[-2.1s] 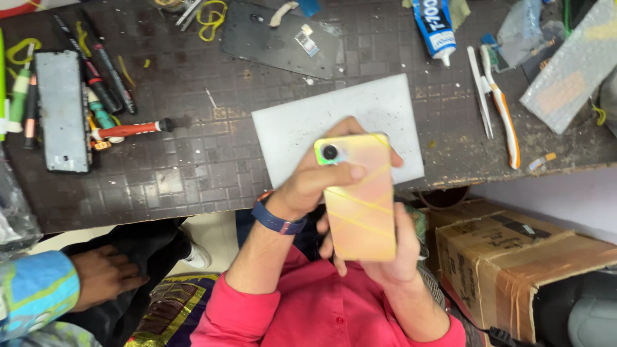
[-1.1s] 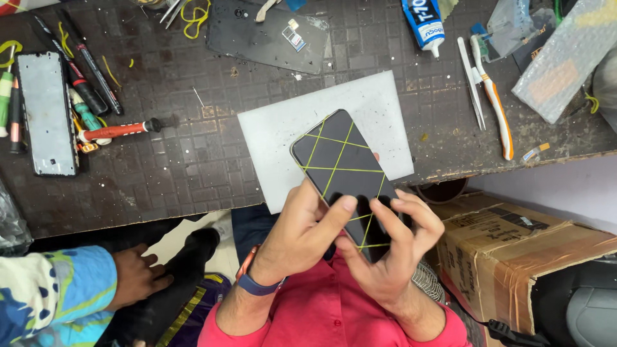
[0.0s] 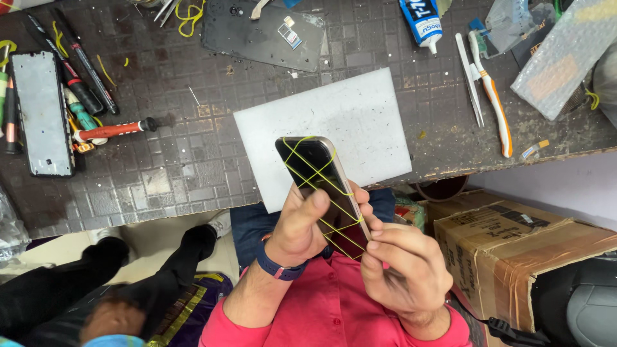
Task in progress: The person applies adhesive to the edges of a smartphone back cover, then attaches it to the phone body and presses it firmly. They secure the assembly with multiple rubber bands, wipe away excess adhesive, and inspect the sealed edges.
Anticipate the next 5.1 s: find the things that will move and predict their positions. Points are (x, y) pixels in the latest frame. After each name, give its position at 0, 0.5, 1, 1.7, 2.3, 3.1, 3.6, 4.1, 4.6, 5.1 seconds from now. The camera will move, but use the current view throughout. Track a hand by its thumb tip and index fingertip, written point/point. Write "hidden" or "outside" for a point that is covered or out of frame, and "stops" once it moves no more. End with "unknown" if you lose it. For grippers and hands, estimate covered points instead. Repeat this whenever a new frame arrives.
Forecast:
smartphone wrapped in yellow rubber bands: (325, 196) (332, 175) (328, 160) (328, 157) (326, 155) (325, 152) (324, 150) (326, 152) (326, 155) (334, 162)
left hand: (320, 195)/(352, 190) (348, 173)/(350, 146) (340, 152)/(343, 134) (339, 148)/(343, 132) (335, 146)/(339, 129) (335, 146)/(336, 121) (332, 144)/(334, 121) (336, 149)/(336, 127) (333, 151)/(336, 129) (343, 162)/(343, 135)
right hand: (366, 241)/(376, 238) (373, 198)/(374, 193) (364, 183)/(362, 177) (361, 180)/(360, 175) (361, 185)/(360, 181) (363, 171)/(368, 164) (389, 161)/(390, 161) (364, 158)/(362, 147) (362, 168)/(360, 160) (369, 123)/(371, 108)

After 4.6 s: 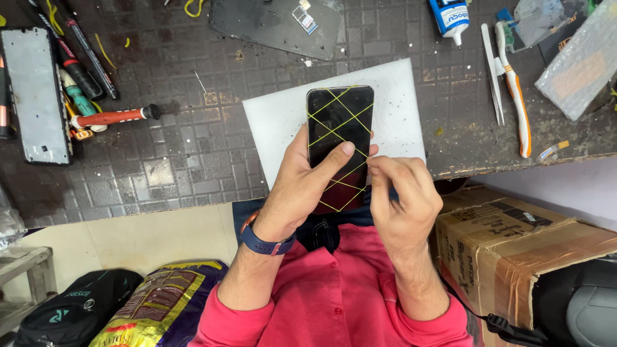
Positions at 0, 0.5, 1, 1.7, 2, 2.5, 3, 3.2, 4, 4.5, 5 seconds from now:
smartphone wrapped in yellow rubber bands: (339, 149) (348, 157) (350, 157) (366, 179) (379, 171) (443, 156) (426, 148) (412, 138) (391, 118) (398, 120) (403, 118)
left hand: (349, 145)/(352, 122) (358, 158)/(358, 128) (361, 161)/(362, 129) (363, 206)/(369, 185) (370, 196)/(379, 166) (368, 195)/(370, 154) (349, 189)/(343, 170) (335, 178)/(327, 163) (346, 164)/(334, 160) (352, 159)/(337, 154) (349, 155)/(335, 163)
right hand: (377, 164)/(376, 156) (389, 117)/(392, 101) (391, 113)/(392, 104) (391, 189)/(407, 171) (415, 170)/(427, 157) (520, 149)/(518, 136) (485, 144)/(503, 114) (422, 155)/(487, 107) (390, 138)/(393, 109) (385, 137)/(407, 96) (387, 142)/(414, 104)

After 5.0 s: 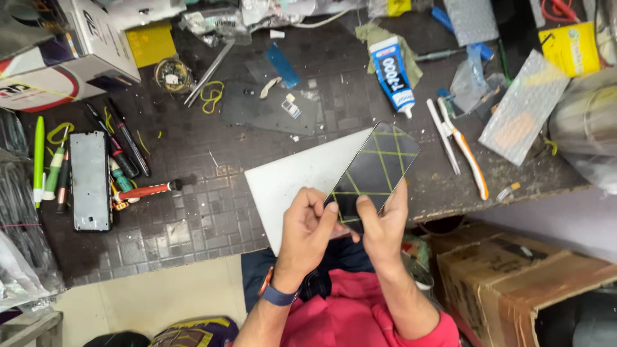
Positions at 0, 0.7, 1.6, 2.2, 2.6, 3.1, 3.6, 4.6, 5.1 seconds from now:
smartphone wrapped in yellow rubber bands: (372, 177) (373, 191) (359, 190) (358, 192) (367, 186) (366, 190) (362, 190) (335, 184) (320, 176)
left hand: (334, 208)/(324, 215) (344, 212)/(335, 195) (330, 199)/(343, 196) (330, 198)/(340, 202) (337, 204)/(344, 201) (349, 218)/(347, 213) (347, 218)/(347, 210) (332, 216)/(329, 203) (321, 203)/(316, 191)
right hand: (362, 196)/(379, 167) (364, 209)/(377, 175) (372, 206)/(374, 174) (376, 202)/(368, 173) (386, 206)/(377, 172) (385, 210)/(374, 177) (408, 198)/(379, 175) (403, 203)/(383, 191) (397, 181)/(404, 165)

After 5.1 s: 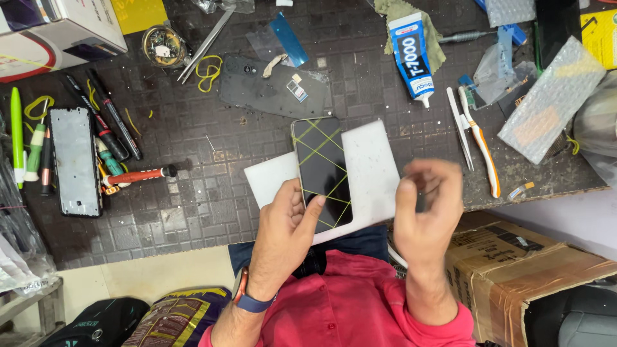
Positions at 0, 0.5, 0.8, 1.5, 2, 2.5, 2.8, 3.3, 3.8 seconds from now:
smartphone wrapped in yellow rubber bands: (322, 173) (336, 178) (337, 177) (329, 160) stops
blue T-7000 glue tube: (412, 57) (408, 64) (510, 78) (425, 214) (385, 228) (331, 236) (337, 233) (346, 253) (356, 260)
white foam pad: (323, 185) (331, 196) (334, 192) (326, 182) stops
silver tweezers: (460, 128) (460, 128) (460, 128) (460, 128) (460, 128) (460, 128) (460, 128) (446, 115) (450, 122)
left hand: (321, 199)/(316, 183) (329, 201)/(312, 175) (329, 203)/(311, 173) (344, 210)/(298, 168) (362, 256)/(337, 199) (340, 254)/(329, 247) (341, 249)/(347, 226) (348, 279)/(360, 242) (363, 279)/(364, 255)
right hand: (405, 179)/(415, 163) (408, 105)/(431, 91) (502, 128)/(524, 122) (478, 232)/(452, 215) (443, 222)/(411, 201) (482, 150)/(477, 133) (474, 138)/(468, 122) (462, 127)/(466, 116) (467, 123)/(470, 109)

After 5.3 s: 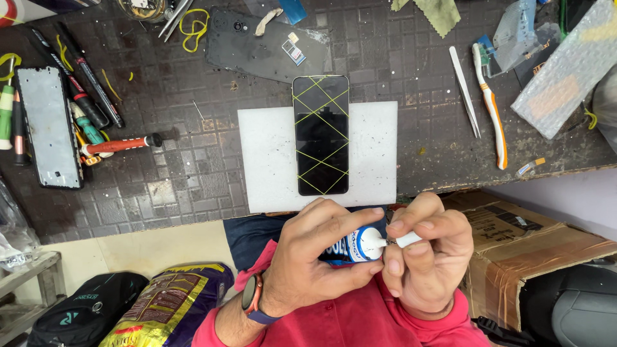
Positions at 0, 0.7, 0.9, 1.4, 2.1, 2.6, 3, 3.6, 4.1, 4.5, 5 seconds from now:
blue T-7000 glue tube: (353, 246) (326, 246) (329, 246) (332, 241) (320, 238) (340, 242) (342, 245) (343, 246) (340, 246) (340, 250) (343, 233)
small white glue cap: (409, 239) (385, 235) (386, 239) (379, 230) (411, 223) (382, 240) (380, 240) (379, 242) (371, 247) (359, 248) (344, 215)
left hand: (376, 265)/(374, 211) (371, 233)/(367, 222) (372, 234)/(369, 224) (369, 230)/(361, 221) (351, 221)/(341, 215) (373, 234)/(357, 226) (372, 238)/(359, 228) (370, 239)/(359, 230) (372, 239)/(358, 228) (371, 240)/(359, 227) (376, 238)/(360, 187)
right hand: (421, 243)/(424, 227) (393, 240)/(398, 234) (386, 240)/(398, 240) (383, 231)/(392, 228) (423, 233)/(420, 213) (389, 245)/(395, 228) (386, 244)/(395, 227) (385, 246)/(394, 231) (379, 245)/(386, 237) (360, 251)/(374, 239) (360, 260)/(393, 210)

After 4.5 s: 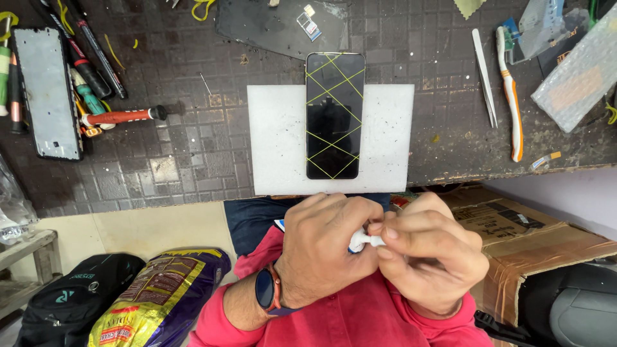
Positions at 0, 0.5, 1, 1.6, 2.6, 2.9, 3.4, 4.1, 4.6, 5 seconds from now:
smartphone wrapped in yellow rubber bands: (335, 116) (335, 116) (335, 116) (335, 116) (342, 112) (347, 110) (366, 136) (361, 138) (355, 140) (357, 135)
blue T-7000 glue tube: (354, 242) (359, 225) (435, 197) (466, 13) stops
small white glue cap: (377, 241) (358, 205) (443, 129) hidden hidden hidden hidden hidden hidden hidden
green cleaning cloth: (469, 7) (469, 7) (469, 7) (469, 7) (469, 7) (469, 7) (469, 7) (469, 7) outside outside
left hand: (383, 234)/(373, 220) (389, 231)/(375, 177) (282, 226)/(291, 214) (333, 179)/(315, 169) (359, 157)/(306, 101) (362, 154)/(311, 100) (346, 183)/(334, 111) (343, 208)/(346, 120) (339, 201)/(344, 123) (354, 188)/(334, 107)
right hand: (373, 244)/(389, 232) (371, 253)/(408, 203) (416, 221)/(423, 210) (435, 152)/(481, 114) (504, 127)/(520, 111) (404, 172)/(440, 141) (372, 192)/(394, 146) (484, 100)/(483, 79) outside (610, 11)/(597, 42)

